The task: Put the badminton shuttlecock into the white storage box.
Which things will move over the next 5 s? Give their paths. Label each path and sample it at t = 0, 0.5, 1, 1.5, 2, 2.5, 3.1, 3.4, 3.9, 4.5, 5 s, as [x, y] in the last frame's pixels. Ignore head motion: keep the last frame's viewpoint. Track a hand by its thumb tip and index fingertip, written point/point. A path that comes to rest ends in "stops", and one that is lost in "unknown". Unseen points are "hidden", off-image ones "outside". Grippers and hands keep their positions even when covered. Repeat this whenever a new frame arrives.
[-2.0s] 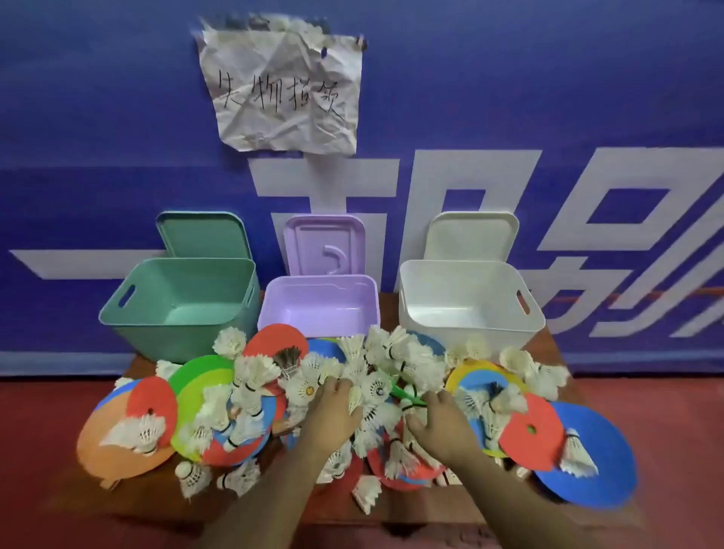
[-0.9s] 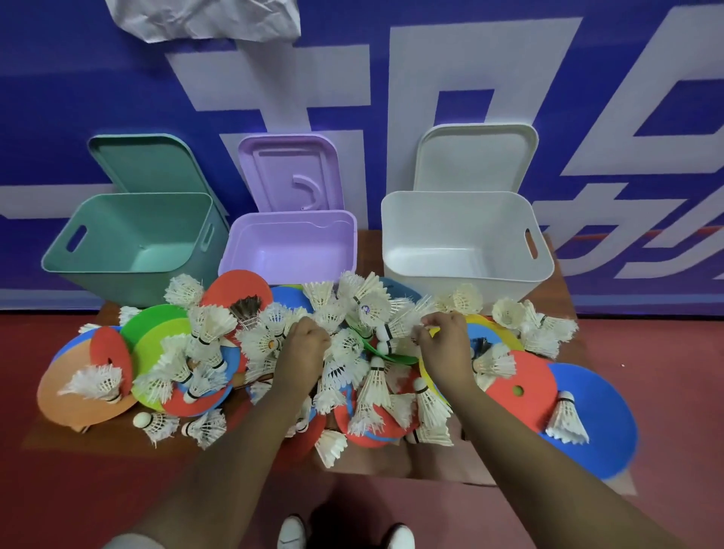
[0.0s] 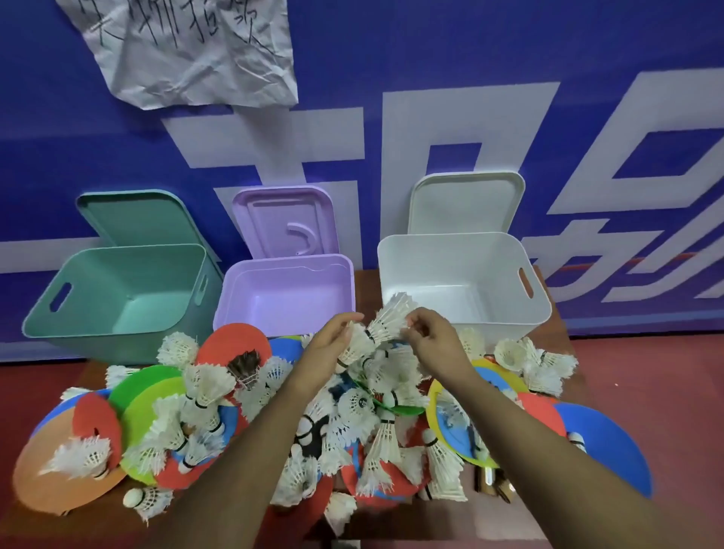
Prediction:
white shuttlecock: [355, 344] [408, 296] [410, 315] stops
white shuttlecock: [391, 318] [433, 296] [462, 301] [489, 307] stops
white shuttlecock: hidden hidden hidden hidden [348, 369] [342, 386] [339, 382] [330, 390] [331, 380] [304, 371] [358, 340]
white shuttlecock: hidden hidden hidden hidden [405, 386] [363, 363] [349, 375] [335, 387] [336, 374] [315, 365] [367, 337]
white shuttlecock: hidden hidden hidden hidden hidden hidden hidden hidden [342, 329] [353, 332] [381, 326]
left hand: [352, 329]/[365, 320] [420, 297]/[421, 272] [406, 293]/[409, 284] [384, 385]/[390, 360] [351, 359]/[352, 354] [347, 324]/[355, 346] [362, 368]/[353, 353] [349, 394]/[331, 358] [343, 387]/[333, 347] [303, 364]/[298, 344] [364, 351]/[360, 315]
right hand: [404, 332]/[408, 333] [430, 279]/[428, 284] [451, 303]/[452, 293] [420, 369]/[419, 359] [406, 363]/[409, 361] [380, 357]/[382, 356] [382, 373]/[389, 359] [378, 351]/[391, 339] [343, 358]/[346, 370] [357, 349]/[364, 361] [354, 331]/[361, 321]

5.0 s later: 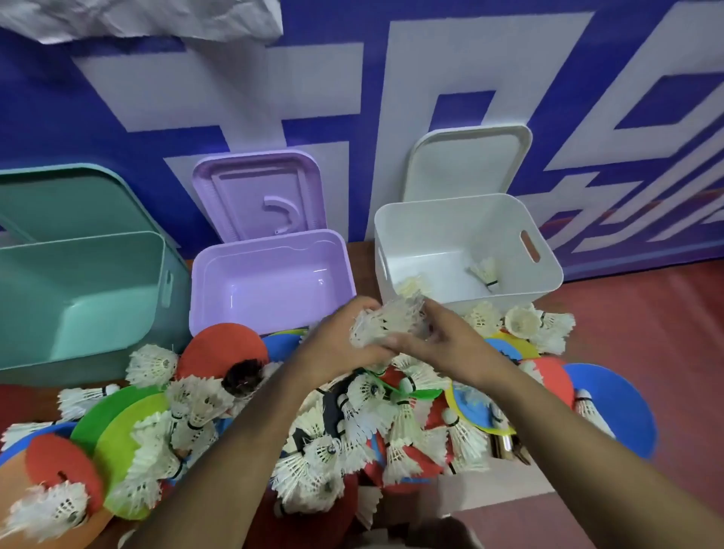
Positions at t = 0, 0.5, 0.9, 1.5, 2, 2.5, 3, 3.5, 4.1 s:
white shuttlecock: [368, 328] [435, 266] [416, 284] stops
white shuttlecock: [378, 324] [438, 265] [418, 279] stops
white shuttlecock: [405, 316] [466, 255] [476, 279] stops
white shuttlecock: hidden hidden [469, 329] [468, 327] [464, 339] [502, 362] [521, 363] [516, 352] [514, 356]
white shuttlecock: [484, 317] [484, 317] [484, 317] [492, 315] [533, 289] [510, 346] [520, 358] [513, 348] [511, 352]
white shuttlecock: [521, 321] [521, 321] [521, 321] [521, 321] [521, 321] [521, 321] [521, 321] [541, 315] [522, 349]
left hand: [398, 352]/[384, 307] [448, 280]/[451, 248] [458, 337]/[454, 333] [459, 332]/[460, 328] [460, 342]/[458, 339] [522, 372]/[498, 320] [539, 377]/[523, 336] [525, 357]/[514, 323] [534, 364]/[508, 327]
right hand: [387, 331]/[390, 316] [474, 260]/[480, 241] [514, 324]/[507, 310] [512, 329]/[503, 323] [554, 300]/[554, 302] [527, 351]/[521, 343] [549, 354]/[535, 341] [542, 330]/[536, 328] [559, 335]/[553, 338]

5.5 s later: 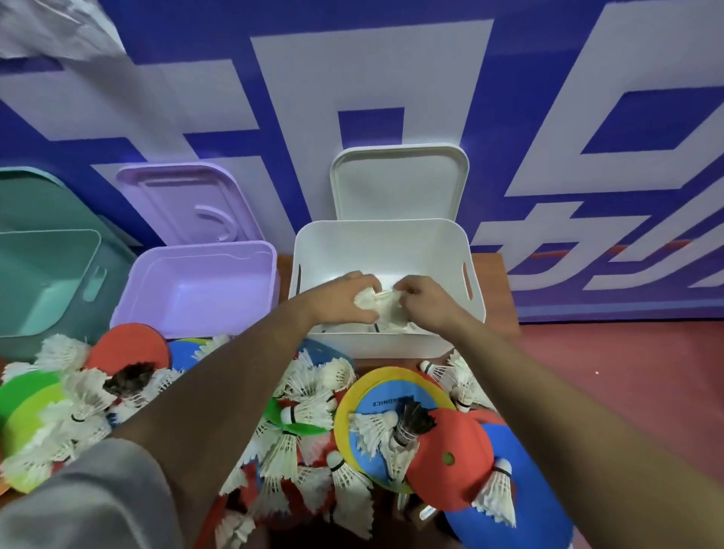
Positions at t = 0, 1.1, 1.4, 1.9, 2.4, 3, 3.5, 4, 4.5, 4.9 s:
white shuttlecock: [373, 429] [379, 426] [378, 425] [325, 421] [336, 429] [323, 437] [326, 450] [311, 483] [329, 500] [428, 524]
white shuttlecock: [398, 457] [393, 458] [391, 456] [391, 426] [363, 430] [338, 433] [340, 447] [324, 486] [345, 502] [441, 523]
black shuttlecock: [413, 421] [413, 421] [413, 421] [413, 421] [413, 421] [392, 476] [376, 517] [399, 538] [384, 521] [464, 507]
left hand: [378, 317]/[382, 292] [375, 437]/[364, 402] [376, 441]/[366, 407] [318, 404]/[328, 392] [346, 439]/[339, 410] [327, 449]/[334, 414] [325, 460]/[332, 427] [308, 495]/[325, 458] [335, 518]/[360, 466] [441, 536]/[444, 494]
right hand: [407, 299]/[393, 295] [401, 464]/[392, 445] [412, 455]/[404, 450] [420, 438]/[419, 441] [388, 439]/[392, 443] [346, 533]/[385, 483] outside/[378, 523] outside [398, 507]/[394, 516] [477, 486]/[474, 496]

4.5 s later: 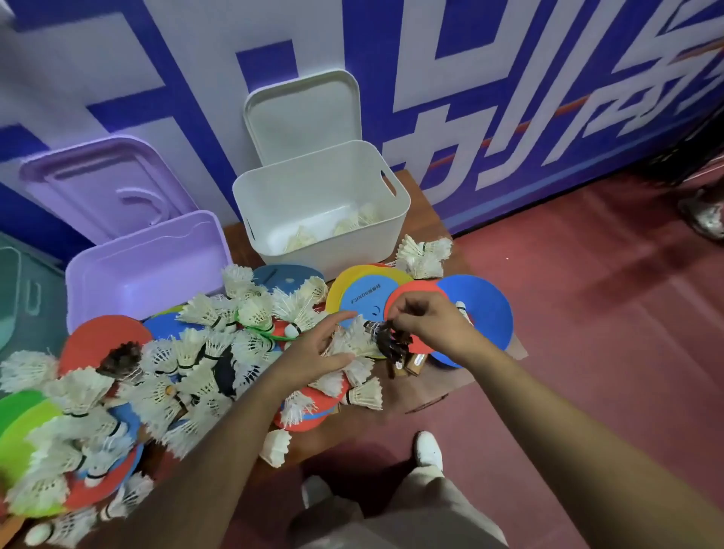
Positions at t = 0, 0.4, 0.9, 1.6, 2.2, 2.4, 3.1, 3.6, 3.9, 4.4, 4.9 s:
white shuttlecock: [345, 342] [419, 329] [409, 317] [375, 297] [292, 192] [309, 211] [302, 231] hidden hidden hidden hidden
white shuttlecock: [358, 336] [426, 325] [415, 310] [383, 289] [301, 187] [317, 209] [313, 228] hidden hidden hidden hidden
black shuttlecock: [389, 340] [432, 317] [414, 307] [381, 285] [316, 190] [331, 214] [324, 227] stops
white shuttlecock: [463, 312] [460, 316] [456, 321] [442, 246] [336, 180] [346, 206] [351, 216] hidden hidden hidden hidden
white shuttlecock: hidden hidden hidden [367, 395] [367, 395] [367, 395] [367, 395] [369, 398] [369, 403] [346, 402] [310, 417]
white shuttlecock: hidden hidden hidden [353, 365] [353, 365] [353, 365] [353, 365] [353, 365] [345, 363] [348, 343] [312, 395]
left hand: [354, 356]/[359, 314] [430, 336]/[422, 311] [418, 326]/[410, 302] [391, 304]/[376, 279] [312, 199]/[301, 176] [323, 223]/[317, 201] [305, 342]/[309, 334] [366, 420]/[359, 390] [366, 413]/[363, 401] [356, 415]/[337, 414] [333, 420]/[301, 391]
right hand: [395, 319]/[394, 325] [440, 287]/[441, 296] [449, 334]/[465, 320] [458, 241]/[435, 240] [343, 181]/[346, 174] [348, 207]/[347, 196] [373, 322]/[368, 313] [365, 374]/[365, 352] [354, 376]/[359, 351] [349, 360]/[361, 342] [311, 406]/[304, 378]

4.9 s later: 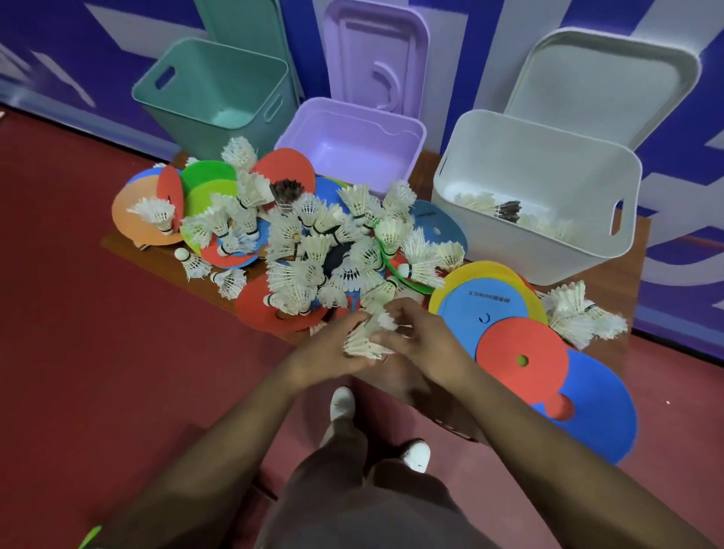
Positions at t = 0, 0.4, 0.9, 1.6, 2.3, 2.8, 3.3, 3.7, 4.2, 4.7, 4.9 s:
white shuttlecock: [362, 343] [345, 326] [349, 288] [390, 239] [435, 217] [495, 167] hidden hidden hidden hidden hidden
white shuttlecock: [378, 329] [359, 318] [362, 281] [407, 234] [451, 213] [515, 163] hidden hidden hidden hidden hidden
white shuttlecock: [422, 272] [422, 272] [416, 272] [433, 237] [463, 220] [537, 168] hidden hidden hidden hidden hidden
white shuttlecock: [447, 256] [447, 256] [441, 251] [465, 228] [497, 208] [567, 176] hidden hidden hidden hidden hidden
white shuttlecock: hidden hidden hidden hidden hidden hidden hidden [401, 221] [399, 230] [375, 220] [366, 227]
white shuttlecock: hidden hidden hidden hidden hidden [452, 249] [452, 249] [452, 249] [445, 251] [427, 197] [387, 214]
left hand: [377, 362]/[373, 319] [364, 338]/[355, 315] [365, 298]/[358, 273] [409, 253]/[405, 220] [454, 231]/[464, 191] [510, 183]/[531, 149] [503, 193]/[512, 170] [403, 238]/[404, 228] [394, 247]/[397, 241] [381, 238]/[376, 215] [367, 237]/[371, 200]
right hand: [372, 335]/[384, 312] [394, 294]/[408, 282] [424, 290]/[426, 267] [465, 235]/[466, 234] [498, 213]/[495, 207] [557, 182]/[563, 162] [547, 208]/[558, 187] [459, 264]/[465, 245] [454, 254]/[456, 263] [452, 202]/[445, 207] [406, 216]/[400, 224]

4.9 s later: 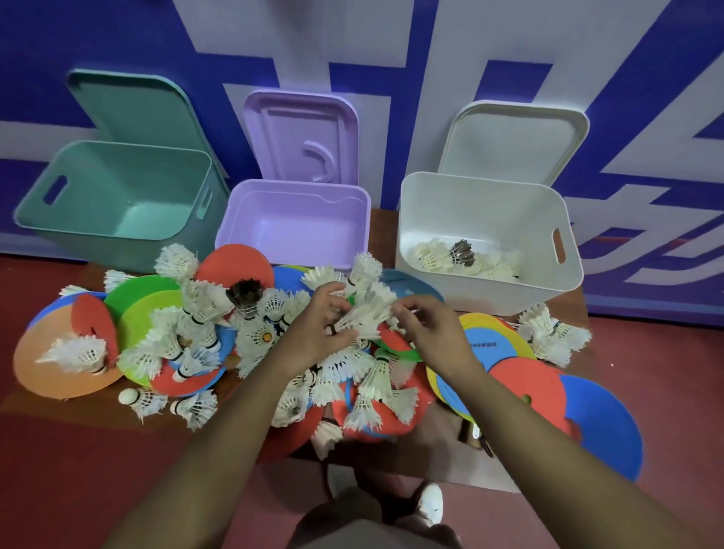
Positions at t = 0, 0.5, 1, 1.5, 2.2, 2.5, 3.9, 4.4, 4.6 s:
white shuttlecock: [353, 321] [325, 326] [319, 324] [323, 321] [344, 299] [407, 268] hidden hidden hidden
white shuttlecock: [373, 306] [338, 318] [329, 316] [332, 312] [356, 292] [418, 262] hidden hidden hidden
white shuttlecock: hidden [368, 298] [371, 300] [369, 294] [402, 269] [432, 251] hidden hidden hidden
white shuttlecock: [364, 271] [364, 271] [364, 271] [364, 271] [411, 231] [437, 221] [427, 241] stops
left hand: [358, 333]/[350, 291] [336, 334]/[327, 302] [333, 328]/[321, 302] [336, 321]/[318, 298] [361, 308]/[346, 278] [428, 285]/[416, 247] [383, 290]/[385, 282] [270, 364]/[261, 356] [276, 350]/[260, 334]
right hand: [396, 306]/[393, 315] [384, 311]/[395, 300] [401, 310]/[396, 311] [379, 318]/[371, 306] [420, 252]/[414, 246] [445, 241]/[442, 243] [469, 280]/[458, 267] [331, 356]/[331, 329] [296, 337]/[301, 304]

